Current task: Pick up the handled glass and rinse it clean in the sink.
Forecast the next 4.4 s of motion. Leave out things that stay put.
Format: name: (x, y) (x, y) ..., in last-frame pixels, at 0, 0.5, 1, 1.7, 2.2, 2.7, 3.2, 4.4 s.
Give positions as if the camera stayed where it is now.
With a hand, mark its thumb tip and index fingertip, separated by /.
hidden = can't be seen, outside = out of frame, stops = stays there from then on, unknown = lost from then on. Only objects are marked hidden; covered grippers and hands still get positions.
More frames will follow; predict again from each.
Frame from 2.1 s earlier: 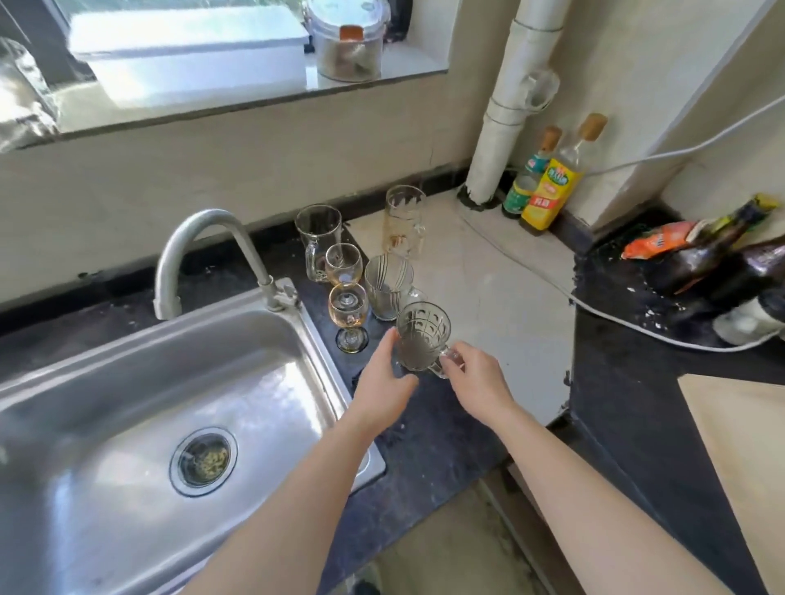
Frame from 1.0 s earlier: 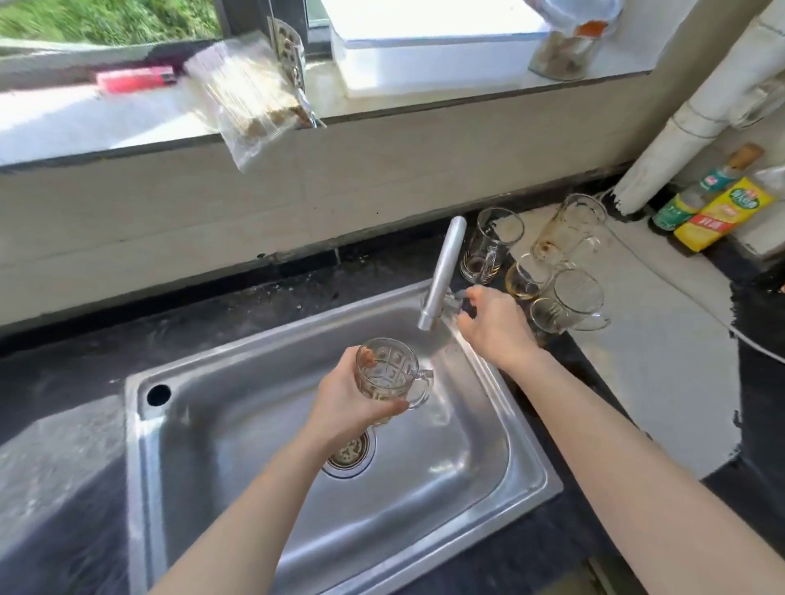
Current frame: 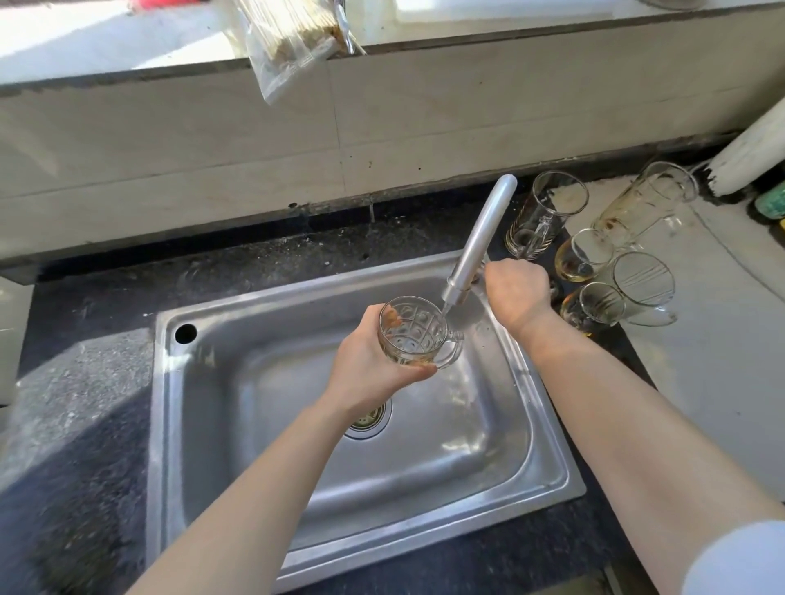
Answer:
patterned glass mug with handle: (412, 331) (417, 334) (420, 334) (425, 354) (427, 354) (426, 333) (436, 334) (422, 340)
left hand: (436, 369)/(401, 316) (440, 372)/(407, 316) (442, 381)/(424, 313) (377, 354)/(388, 331) (391, 349)/(401, 330) (434, 374)/(423, 298) (408, 362)/(436, 310) (411, 366)/(430, 309)
right hand: (507, 273)/(497, 276) (498, 280)/(501, 271) (455, 352)/(459, 359) (461, 366)/(469, 376) (460, 372)/(469, 385) (488, 368)/(459, 344) (431, 390)/(407, 372) (410, 341)/(391, 329)

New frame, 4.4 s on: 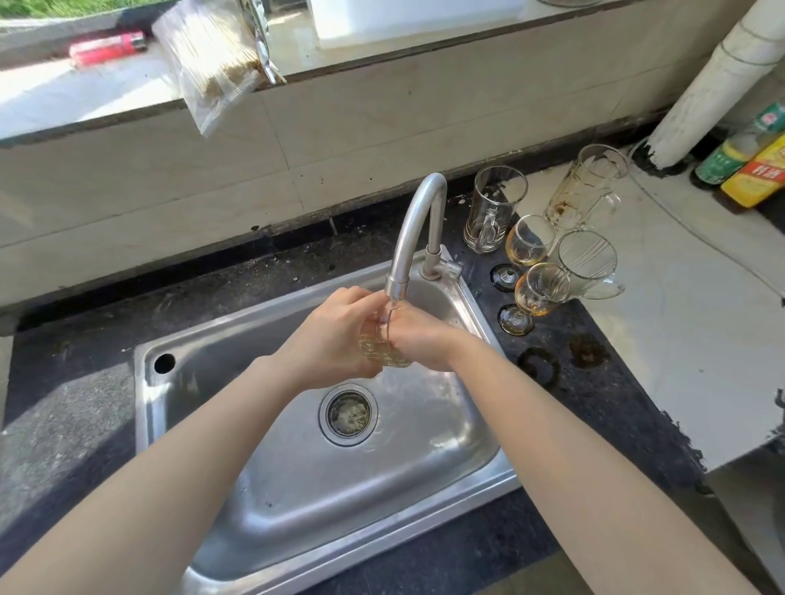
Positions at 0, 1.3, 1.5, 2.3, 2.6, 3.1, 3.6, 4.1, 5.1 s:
patterned glass mug with handle: (383, 339) (365, 360) (380, 373) (379, 328) (378, 331) (368, 332) (383, 331) (398, 321) (387, 339)
left hand: (374, 364)/(387, 308) (389, 351)/(380, 347) (395, 351)/(383, 355) (336, 312)/(344, 326) (349, 323)/(362, 329) (360, 327)/(383, 327) (357, 324)/(367, 334) (387, 289)/(387, 313) (373, 307)/(379, 318)
right hand: (370, 340)/(353, 332) (409, 333)/(402, 350) (413, 336)/(410, 344) (399, 304)/(393, 302) (399, 291)/(396, 300) (371, 312)/(379, 303) (385, 307)/(381, 317) (383, 322)/(406, 302) (390, 288)/(401, 306)

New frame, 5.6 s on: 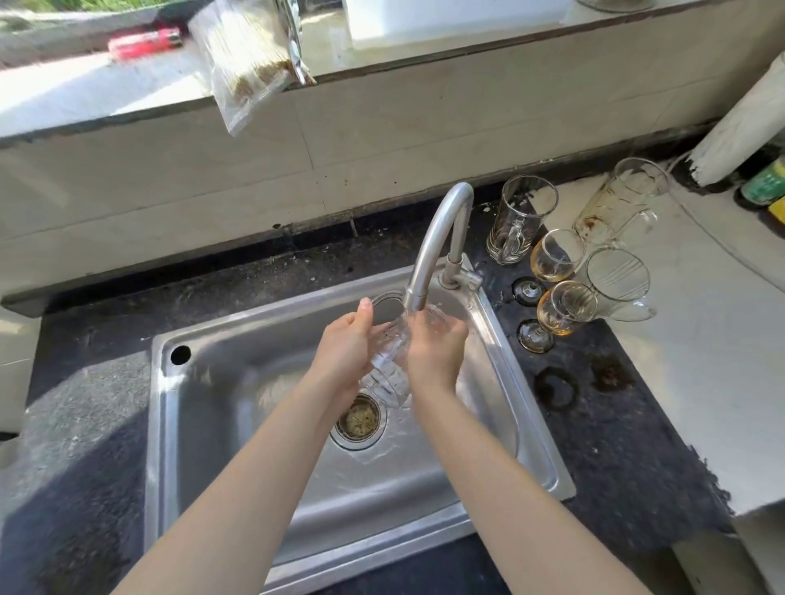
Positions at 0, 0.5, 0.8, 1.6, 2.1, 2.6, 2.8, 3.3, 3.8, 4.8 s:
patterned glass mug with handle: (390, 358) (383, 354) (378, 347) (427, 349) (433, 351) (413, 355) (409, 348) (376, 336) (379, 327) (404, 362)
left hand: (371, 296)/(388, 316) (353, 300)/(375, 313) (346, 295)/(368, 313) (404, 288)/(397, 313) (439, 297)/(424, 330) (393, 304)/(386, 330) (379, 314)/(370, 333) (357, 322)/(350, 336) (335, 314)/(321, 324) (409, 334)/(412, 337)
right hand: (406, 306)/(427, 310) (402, 298)/(402, 317) (390, 297)/(387, 310) (439, 281)/(422, 296) (466, 292)/(437, 297) (431, 295)/(415, 306) (430, 286)/(399, 313) (402, 307)/(395, 322) (391, 308)/(374, 318) (435, 281)/(450, 335)

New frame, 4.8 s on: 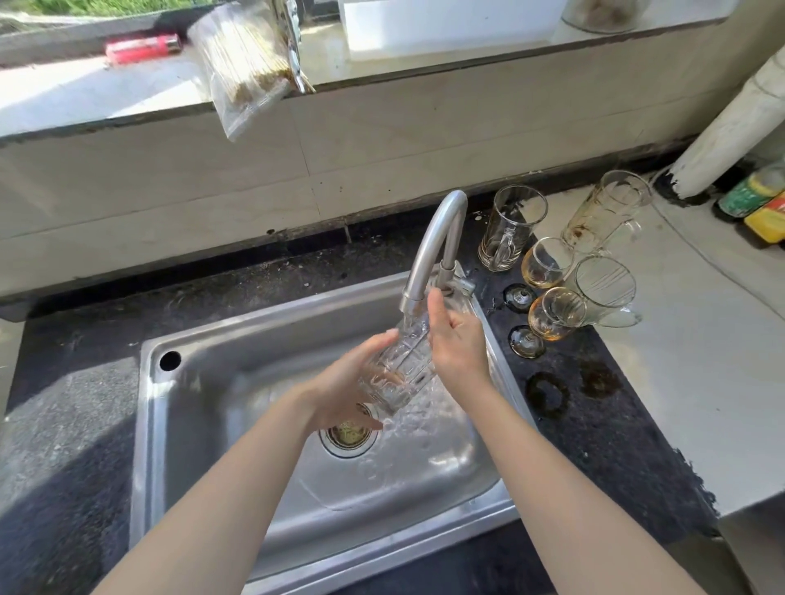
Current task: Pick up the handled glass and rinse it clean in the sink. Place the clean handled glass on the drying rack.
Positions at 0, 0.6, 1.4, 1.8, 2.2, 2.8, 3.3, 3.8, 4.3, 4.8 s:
patterned glass mug with handle: (400, 366) (398, 348) (388, 354) (399, 367) (406, 388) (443, 469) outside hidden hidden hidden
left hand: (405, 338)/(407, 341) (411, 375)/(403, 353) (403, 389)/(361, 347) (373, 322)/(369, 328) (367, 355)/(369, 374) (419, 407)/(406, 464) outside unknown
right hand: (430, 286)/(445, 339) (469, 297)/(467, 285) (415, 328)/(413, 355) (437, 350)/(446, 364) (438, 360)/(430, 366) (475, 488)/(473, 440) outside unknown

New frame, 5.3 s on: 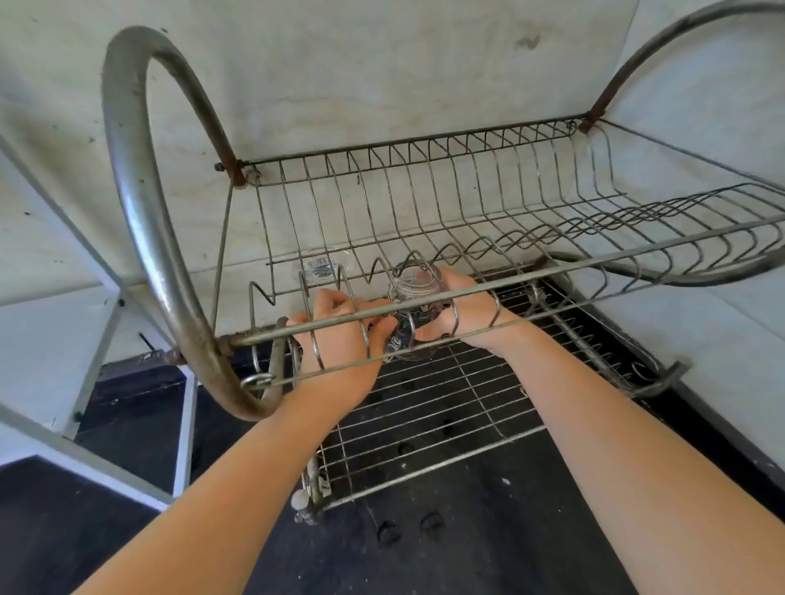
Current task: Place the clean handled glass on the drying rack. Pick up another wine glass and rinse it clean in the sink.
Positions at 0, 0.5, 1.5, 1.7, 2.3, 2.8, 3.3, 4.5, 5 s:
patterned glass mug with handle: (432, 328) (418, 300) hidden hidden hidden hidden hidden hidden hidden

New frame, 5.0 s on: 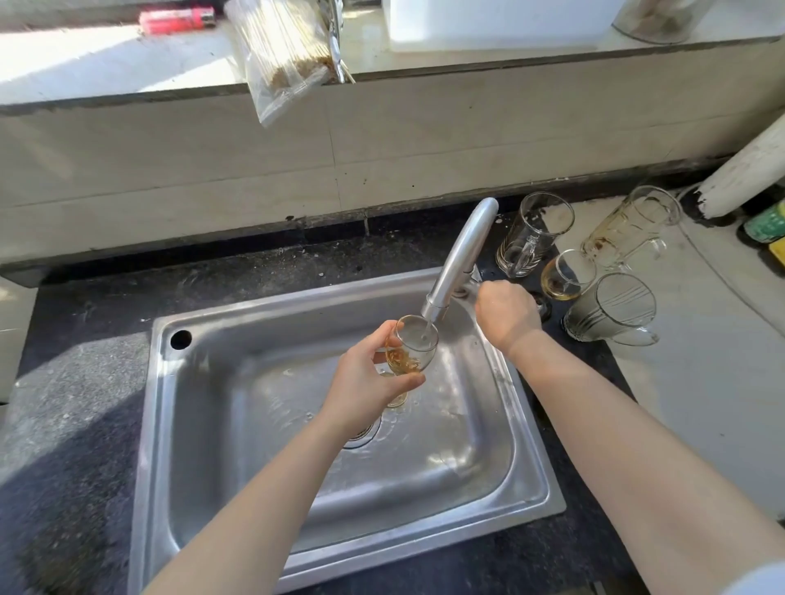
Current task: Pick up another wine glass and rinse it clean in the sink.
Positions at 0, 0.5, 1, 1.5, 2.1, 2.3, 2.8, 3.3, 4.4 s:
small stemmed wine glass: (410, 350) (413, 345) (419, 342) (415, 345) (403, 356) (406, 358) (418, 376) (409, 359) (413, 350)
left hand: (425, 379)/(414, 327) (432, 375)/(421, 322) (438, 372)/(427, 316) (435, 377)/(422, 325) (428, 385)/(410, 340) (426, 384)/(414, 344) (434, 402)/(429, 361) (426, 360)/(423, 362) (413, 328)/(426, 354)
right hand: (489, 296)/(486, 296) (485, 294)/(484, 280) (494, 291)/(484, 291) (491, 291)/(481, 293) (455, 318)/(444, 312) (447, 320)/(436, 318) (430, 327)/(424, 338) (428, 315)/(423, 324) (422, 309)/(425, 314)

